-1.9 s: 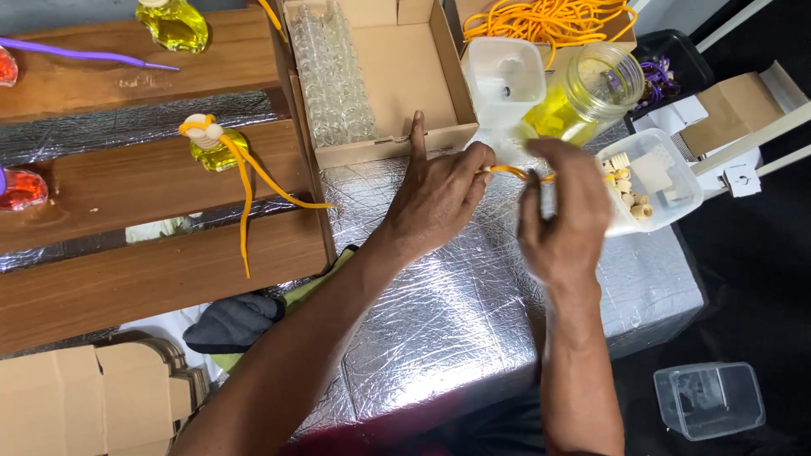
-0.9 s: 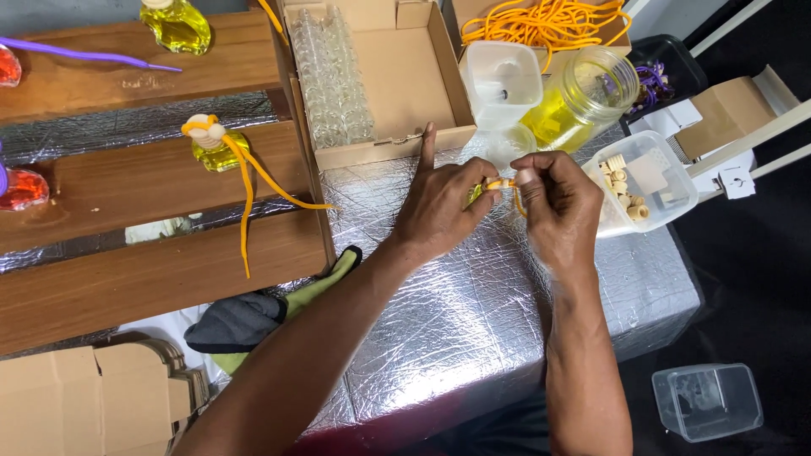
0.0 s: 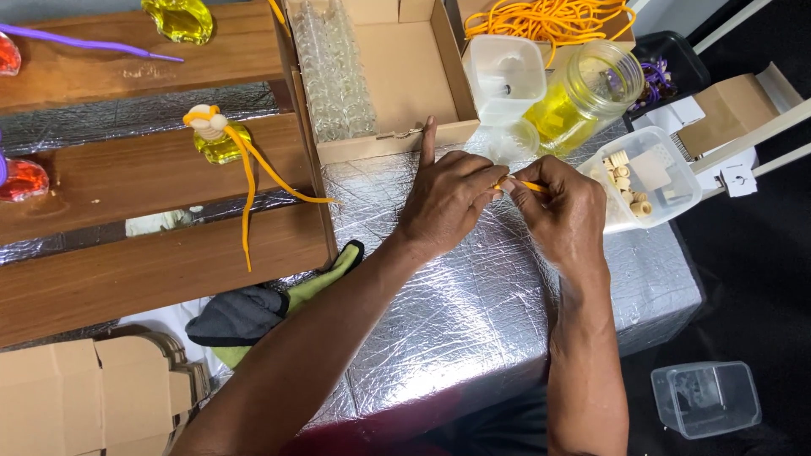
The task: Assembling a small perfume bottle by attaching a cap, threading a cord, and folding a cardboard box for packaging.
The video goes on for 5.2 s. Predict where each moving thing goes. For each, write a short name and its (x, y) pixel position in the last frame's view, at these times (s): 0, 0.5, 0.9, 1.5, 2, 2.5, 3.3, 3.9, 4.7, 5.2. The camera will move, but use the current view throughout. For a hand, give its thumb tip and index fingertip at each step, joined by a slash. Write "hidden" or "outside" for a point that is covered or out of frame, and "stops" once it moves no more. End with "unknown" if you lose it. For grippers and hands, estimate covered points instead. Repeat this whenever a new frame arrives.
small yellow perfume bottle with wooden cap and orange cord: (495, 186) (495, 181) (503, 181) (478, 195) (508, 189) (492, 199) (475, 222) (506, 216) stops
small folding cardboard box, brown inside and white outside: (81, 398) (81, 398) (81, 398) (81, 398) (81, 398) (81, 398) (81, 398) (63, 389) (33, 441) (436, 249)
left hand: (499, 190)/(505, 171) (501, 186)/(512, 162) (506, 183)/(509, 173) (499, 183)/(502, 178) (483, 197)/(505, 138) (480, 237)/(451, 183) outside/(90, 442) outside outside (405, 225)/(410, 230)
right hand: (508, 181)/(517, 189) (512, 178)/(512, 181) (516, 174)/(511, 176) (520, 172)/(521, 181) (499, 183)/(505, 186) (499, 193)/(503, 189) (485, 210)/(481, 184) (200, 393)/(180, 374) outside/(133, 384) (487, 286)/(475, 291)

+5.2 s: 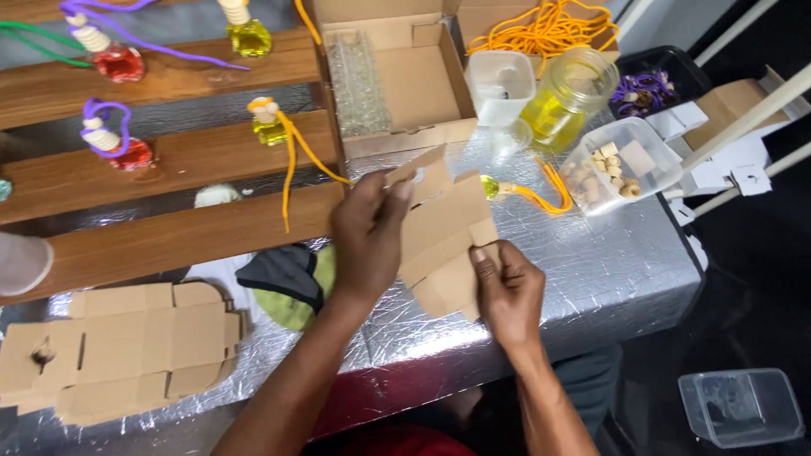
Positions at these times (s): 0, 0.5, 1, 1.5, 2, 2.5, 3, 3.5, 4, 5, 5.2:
small folding cardboard box, brown inside and white outside: (444, 234) (469, 223) (468, 230) (477, 202) (472, 208) (473, 208) (474, 215) (469, 226) (472, 222) (456, 204) (459, 210)
left hand: (403, 181)/(408, 188) (427, 177)/(429, 185) (425, 178)/(427, 188) (412, 167)/(440, 159) (446, 191)/(437, 161) (447, 187)/(439, 156) (446, 184)/(441, 161) (448, 184)/(439, 162) (446, 183)/(439, 153) (430, 171)/(420, 144) (427, 170)/(419, 152)
right hand: (482, 253)/(472, 257) (495, 222)/(506, 190) (521, 195)/(515, 152) (504, 178)/(509, 174) (494, 186)/(496, 176) (492, 165)/(491, 156) (493, 148)/(493, 114) (480, 166)/(479, 146) (513, 143)/(501, 132) (455, 197)/(463, 138) (466, 206)/(469, 145)

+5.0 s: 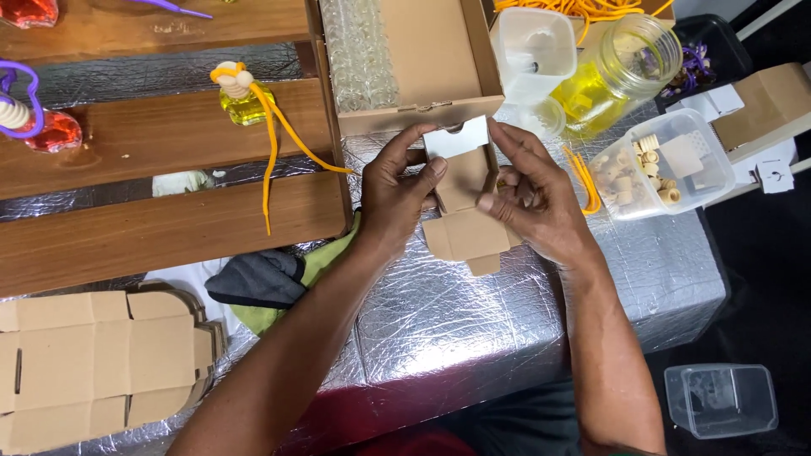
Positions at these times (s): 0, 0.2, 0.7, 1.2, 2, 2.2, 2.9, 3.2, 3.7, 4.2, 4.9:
small yellow perfume bottle with wooden cap and orange cord: (503, 180) (503, 180) (503, 180) (503, 180) (503, 180) (503, 180) (503, 180) (503, 180) (503, 180) (498, 197) (440, 239)
small folding cardboard box, brown inside and white outside: (465, 193) (468, 199) (490, 220) (472, 226) (478, 217) (474, 215) (461, 163) (469, 164) (457, 156) (457, 159) (469, 185)
left hand: (444, 161)/(434, 126) (441, 160)/(432, 137) (450, 180)/(448, 174) (436, 179)/(461, 149) (437, 172)/(453, 149) (434, 169)/(450, 144) (406, 157)/(406, 129) (430, 167)/(418, 152) (398, 171)/(410, 138) (399, 161)/(413, 136) (446, 169)/(454, 157)
right hand: (476, 200)/(491, 126) (486, 208)/(496, 134) (487, 194)/(497, 180) (466, 222)/(471, 172) (465, 217)/(477, 169) (460, 215)/(461, 193) (473, 189)/(488, 152) (455, 194)/(465, 143) (595, 163)/(569, 155) (523, 206)/(519, 174) (493, 215)/(466, 168)

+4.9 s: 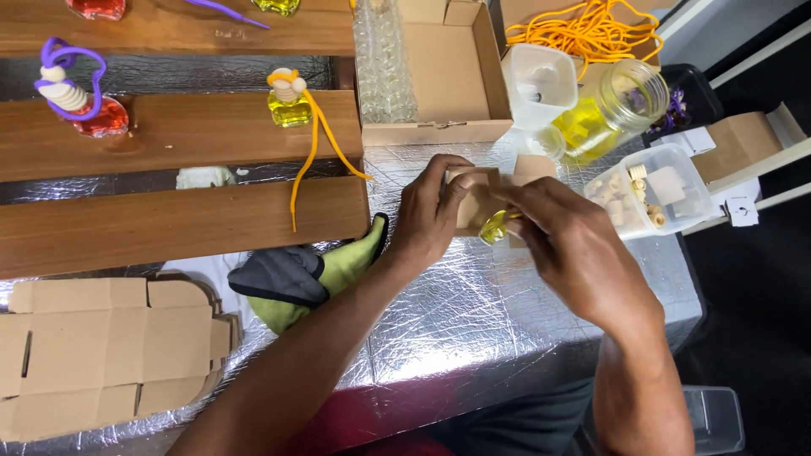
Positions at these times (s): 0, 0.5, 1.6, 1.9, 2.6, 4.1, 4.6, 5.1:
small yellow perfume bottle with wooden cap and orange cord: (495, 227) (459, 211) (455, 208) (455, 206) (452, 211) (461, 207) stops
small folding cardboard box, brown inside and white outside: (482, 196) (478, 220) (495, 190) (495, 191) (484, 183) (498, 193) (498, 193) (491, 193)
left hand: (465, 179)/(467, 171) (458, 168)/(468, 171) (452, 166)/(457, 165) (448, 166)/(455, 164) (456, 167)/(467, 170) stops
right hand: (508, 222)/(486, 179) (474, 186)/(473, 172) (479, 247)/(499, 239) (478, 259)/(491, 252) (465, 192)/(459, 193) (507, 199)/(515, 174) (488, 197)/(499, 154) (484, 199)/(487, 150)

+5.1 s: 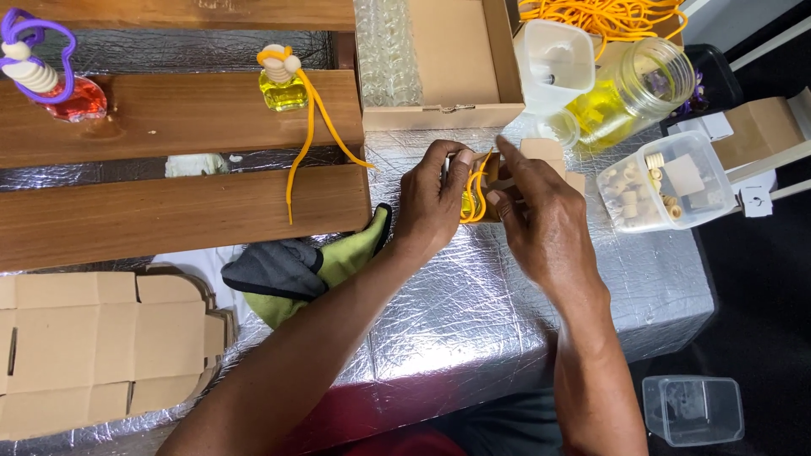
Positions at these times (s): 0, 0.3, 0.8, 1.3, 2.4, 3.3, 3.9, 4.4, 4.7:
small folding cardboard box, brown inside and white outside: (501, 184) (497, 184) (502, 181) (508, 181) (501, 190) (497, 196) (489, 196) (499, 194) (502, 191)
right hand: (493, 190)/(498, 137) (491, 189)/(484, 158) (496, 184)/(510, 148) (564, 166)/(627, 136) (476, 259)/(506, 149) (474, 250)/(498, 155) (485, 244)/(494, 149) (497, 232)/(513, 148) (506, 225)/(519, 146)

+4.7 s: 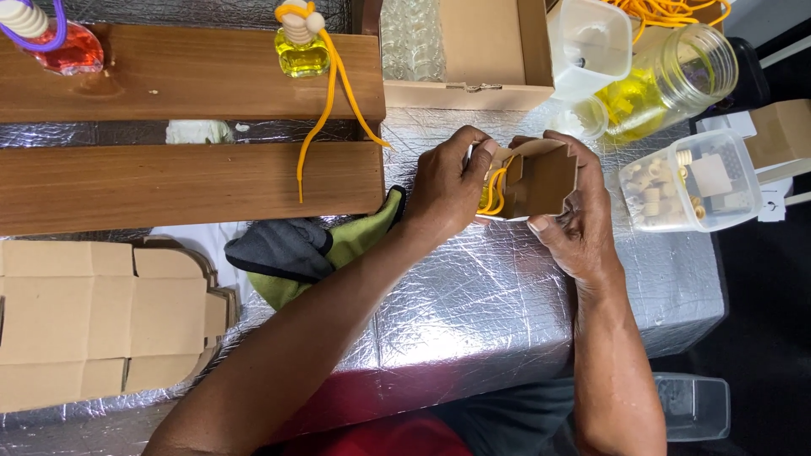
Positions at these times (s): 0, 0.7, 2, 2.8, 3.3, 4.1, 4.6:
small folding cardboard box, brown inside and white outside: (526, 181) (521, 185) (511, 184) (534, 177) (532, 177) (539, 191) (535, 198)
left hand: (487, 143)/(492, 150) (491, 142)/(495, 151) (516, 166)/(496, 119) (533, 194)/(525, 162) (538, 180)/(536, 130) (515, 163)/(530, 169) (524, 177)/(547, 174)
right hand: (531, 218)/(550, 134) (504, 230)/(539, 142) (496, 228)/(524, 143) (547, 182)/(557, 151) (546, 181)/(553, 153) (567, 177)/(573, 173) (560, 189)/(556, 181)

